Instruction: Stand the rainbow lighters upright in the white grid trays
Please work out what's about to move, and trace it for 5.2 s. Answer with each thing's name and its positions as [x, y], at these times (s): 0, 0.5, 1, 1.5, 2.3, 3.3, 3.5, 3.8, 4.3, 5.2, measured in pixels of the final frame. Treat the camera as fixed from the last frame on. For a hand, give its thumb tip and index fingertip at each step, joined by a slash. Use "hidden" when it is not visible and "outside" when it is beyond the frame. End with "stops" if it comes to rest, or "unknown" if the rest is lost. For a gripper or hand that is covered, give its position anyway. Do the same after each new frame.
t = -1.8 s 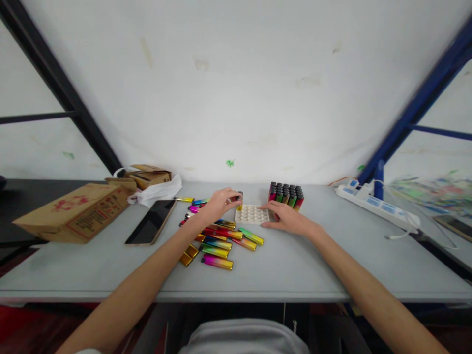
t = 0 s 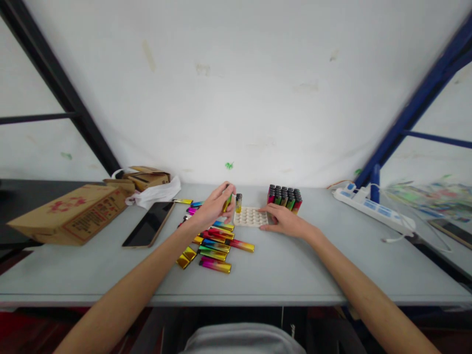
green-gold lighter: [228, 202] [223, 198] [222, 198] [237, 207] stops
red-gold lighter: [242, 246] [242, 246] [242, 246] [242, 246] [242, 246] [247, 228] [244, 203] [226, 197] stops
left hand: [236, 186]/[235, 196] [226, 184]/[222, 204] [225, 187]/[224, 203] [242, 201]/[240, 201] [239, 208]/[241, 205] [243, 231]/[244, 226] [241, 205]/[240, 202] [234, 185]/[232, 190] [227, 183]/[226, 202] [229, 187]/[229, 194]

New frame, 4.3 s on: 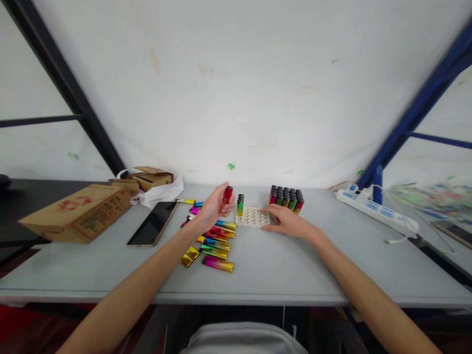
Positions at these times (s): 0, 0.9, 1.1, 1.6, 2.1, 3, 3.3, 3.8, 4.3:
red-gold lighter: [227, 196] [227, 197] [232, 197] [240, 209] [240, 209] [240, 209] [240, 209] [240, 209] hidden
red-gold lighter: hidden hidden hidden hidden [225, 206] [221, 190] [226, 193] [232, 202] [241, 207]
left hand: [230, 183]/[229, 202] [232, 187]/[232, 194] [239, 195]/[236, 196] [241, 209]/[242, 207] [230, 199]/[232, 193] [228, 185]/[225, 188] [230, 184]/[231, 196] [235, 195]/[232, 206] [242, 200]/[240, 200]

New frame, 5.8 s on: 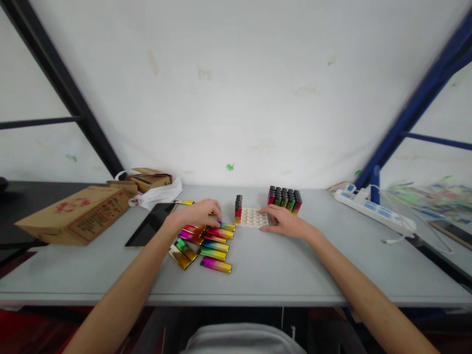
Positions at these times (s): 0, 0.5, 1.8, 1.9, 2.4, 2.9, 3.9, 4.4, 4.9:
blue-gold lighter: [223, 225] [228, 194] [224, 196] [225, 195] [239, 200] [240, 206] stops
blue-gold lighter: hidden hidden [197, 204] [197, 204] [197, 204] [197, 204] [205, 203] [205, 203] [207, 181]
left hand: [219, 226]/[220, 224] [229, 192]/[226, 191] [227, 185]/[230, 196] [229, 185]/[231, 191] [241, 199]/[241, 196] [243, 203]/[243, 202] [210, 204]/[210, 201] [204, 206]/[202, 202] [210, 173]/[212, 175]

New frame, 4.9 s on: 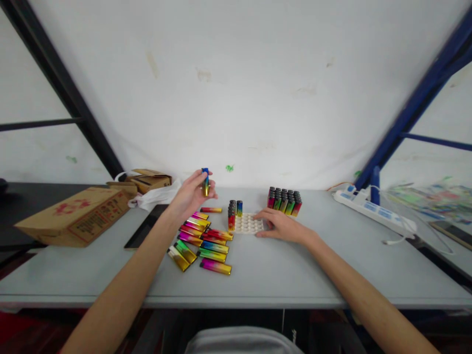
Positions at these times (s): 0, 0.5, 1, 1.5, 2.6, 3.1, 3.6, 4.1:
blue-gold lighter: [206, 182] [221, 196] [221, 197] [242, 206] [239, 210] stops
silver-gold lighter: [183, 203] [183, 203] [183, 203] [183, 203] [184, 203] [199, 189] [214, 208] hidden
left hand: [209, 175]/[211, 176] [223, 186]/[223, 200] [225, 185]/[229, 195] [245, 199]/[247, 198] [184, 203]/[194, 195] [203, 194]/[201, 189] [220, 186]/[216, 188] [223, 202]/[215, 205]

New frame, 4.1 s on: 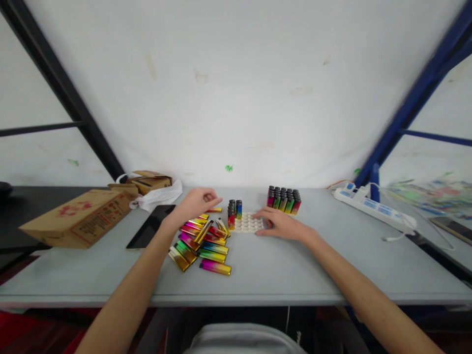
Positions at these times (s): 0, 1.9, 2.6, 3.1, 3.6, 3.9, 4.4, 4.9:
silver-gold lighter: hidden hidden [216, 195] [224, 200] [235, 214] [233, 217] [240, 255] [241, 254]

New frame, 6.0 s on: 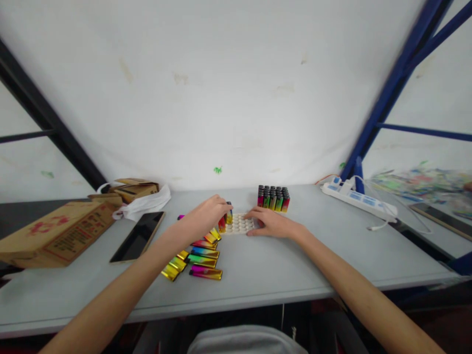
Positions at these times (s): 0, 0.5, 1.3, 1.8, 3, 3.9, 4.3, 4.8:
left hand: [225, 214]/[231, 215] [227, 210]/[229, 216] [230, 210]/[233, 208] [229, 210]/[229, 211] [206, 188]/[206, 191] [207, 195]/[205, 207] [206, 195]/[204, 206] [212, 190]/[212, 197]

